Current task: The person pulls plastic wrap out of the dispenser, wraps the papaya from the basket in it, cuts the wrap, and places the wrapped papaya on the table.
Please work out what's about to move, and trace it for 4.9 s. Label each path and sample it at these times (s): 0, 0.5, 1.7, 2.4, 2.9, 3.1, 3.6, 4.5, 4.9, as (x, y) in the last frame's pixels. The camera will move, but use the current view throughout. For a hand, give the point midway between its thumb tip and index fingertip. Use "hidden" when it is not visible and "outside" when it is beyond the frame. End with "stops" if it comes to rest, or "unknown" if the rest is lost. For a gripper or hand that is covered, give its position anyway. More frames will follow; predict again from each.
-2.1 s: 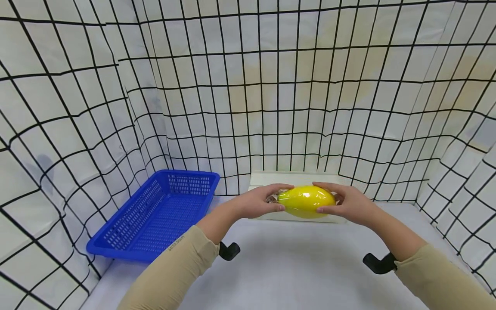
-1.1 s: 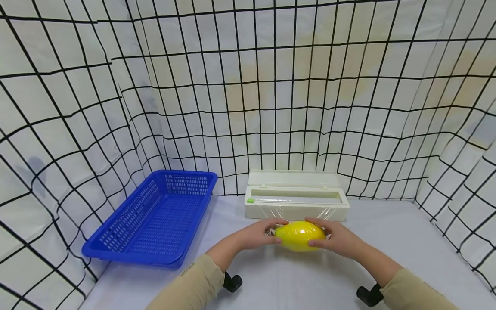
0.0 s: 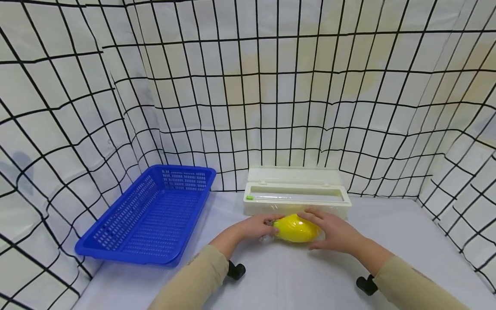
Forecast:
yellow papaya: (296, 228) (297, 227) (304, 219) (304, 206) (305, 190) (306, 185) (308, 177) (307, 212) (303, 235)
clear plastic wrap sheet: (296, 223) (296, 222) (302, 215) (304, 204) (304, 191) (305, 187) (306, 182) (306, 206) (302, 225)
left hand: (273, 222) (268, 217) (281, 215) (280, 202) (281, 186) (281, 181) (282, 173) (281, 205) (279, 227)
right hand: (292, 231) (293, 227) (306, 219) (308, 204) (310, 188) (310, 184) (313, 176) (313, 209) (306, 230)

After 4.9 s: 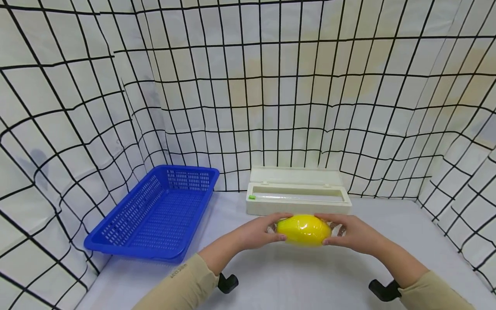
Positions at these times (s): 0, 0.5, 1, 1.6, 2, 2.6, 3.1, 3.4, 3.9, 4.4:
yellow papaya: (304, 230) (300, 236) (298, 234) stops
clear plastic wrap sheet: (303, 223) (299, 226) (298, 225) (270, 230) stops
left hand: (280, 225) (279, 232) (274, 227) (249, 206) (243, 193) (246, 194) unknown
right hand: (306, 228) (300, 234) (300, 231) (301, 222) (283, 203) (248, 195) (243, 199) (244, 199) (251, 199) (254, 199)

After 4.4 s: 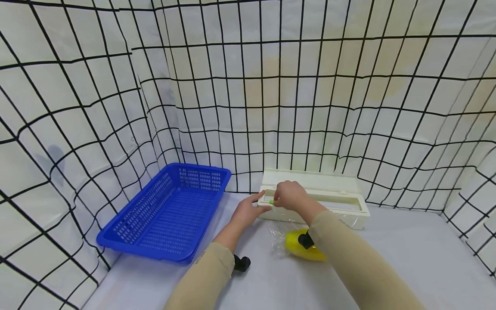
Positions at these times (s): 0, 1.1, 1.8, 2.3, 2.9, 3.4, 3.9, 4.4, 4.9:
clear plastic wrap sheet: (282, 235) (282, 235) (282, 235) (282, 235) (282, 235) (310, 231) (311, 231) (312, 233) (313, 239)
green slide cutter: (272, 202) (313, 206) (340, 209) (366, 211) stops
left hand: (259, 198) (258, 197) (259, 197) (259, 197) (259, 197) (258, 197) (259, 206) (262, 211) (262, 217)
right hand: (266, 203) (304, 206) (330, 209) (355, 212) (352, 209) (344, 213) (345, 215) (348, 220) (354, 230)

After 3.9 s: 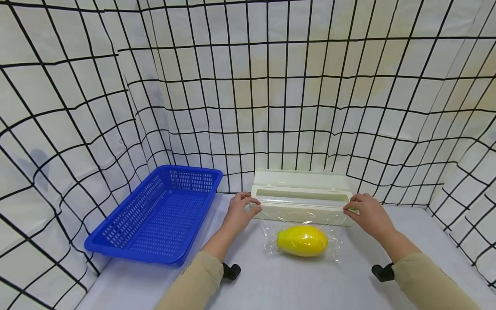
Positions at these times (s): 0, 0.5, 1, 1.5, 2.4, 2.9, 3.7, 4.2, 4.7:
yellow papaya: (302, 241) (302, 241) (302, 241) (303, 247) (305, 253) (304, 260) (304, 260) (302, 269) (304, 263)
clear plastic wrap sheet: (302, 229) (303, 231) (304, 237) (304, 243) (306, 252) (303, 252) (301, 266) (302, 268) (307, 264)
left hand: (251, 205) (253, 211) (254, 217) (253, 229) (252, 241) (249, 240) (252, 232) (278, 254) (283, 253)
right hand: (335, 212) (338, 217) (344, 226) (349, 244) (346, 262) (346, 247) (315, 250) (304, 261) (306, 254)

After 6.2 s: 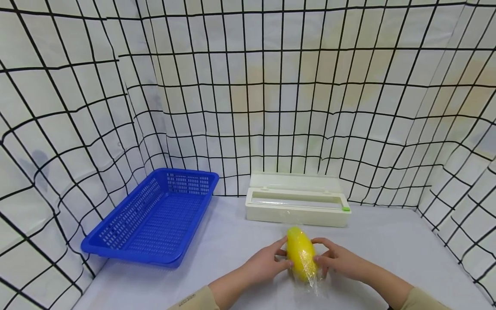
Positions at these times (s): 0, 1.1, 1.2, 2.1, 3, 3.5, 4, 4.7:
yellow papaya: (301, 253) (296, 252) (296, 252) (296, 250) (295, 247) stops
clear plastic wrap sheet: (303, 261) (297, 260) (297, 260) (297, 258) (297, 255) (294, 253) stops
left hand: (282, 248) (276, 250) (277, 257) (282, 279) (282, 267) (282, 263) (284, 259) (278, 250)
right hand: (301, 248) (301, 253) (302, 256) (303, 281) (294, 274) (294, 262) (291, 265) (289, 257)

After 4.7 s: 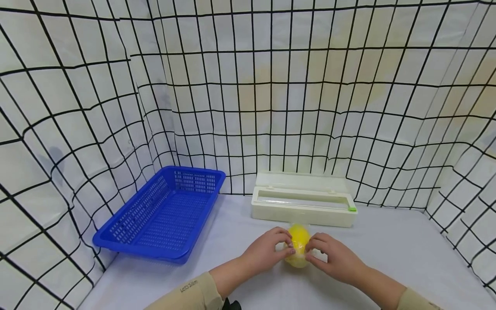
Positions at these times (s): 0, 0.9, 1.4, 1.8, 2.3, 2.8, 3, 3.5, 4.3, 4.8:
left hand: (284, 249) (283, 242) (283, 241) (286, 240) (284, 240) (284, 237) (286, 240) (287, 242) (276, 232) (271, 225)
right hand: (295, 255) (298, 248) (298, 246) (296, 245) (295, 245) (299, 239) (297, 234) (291, 228) (299, 235) (305, 238)

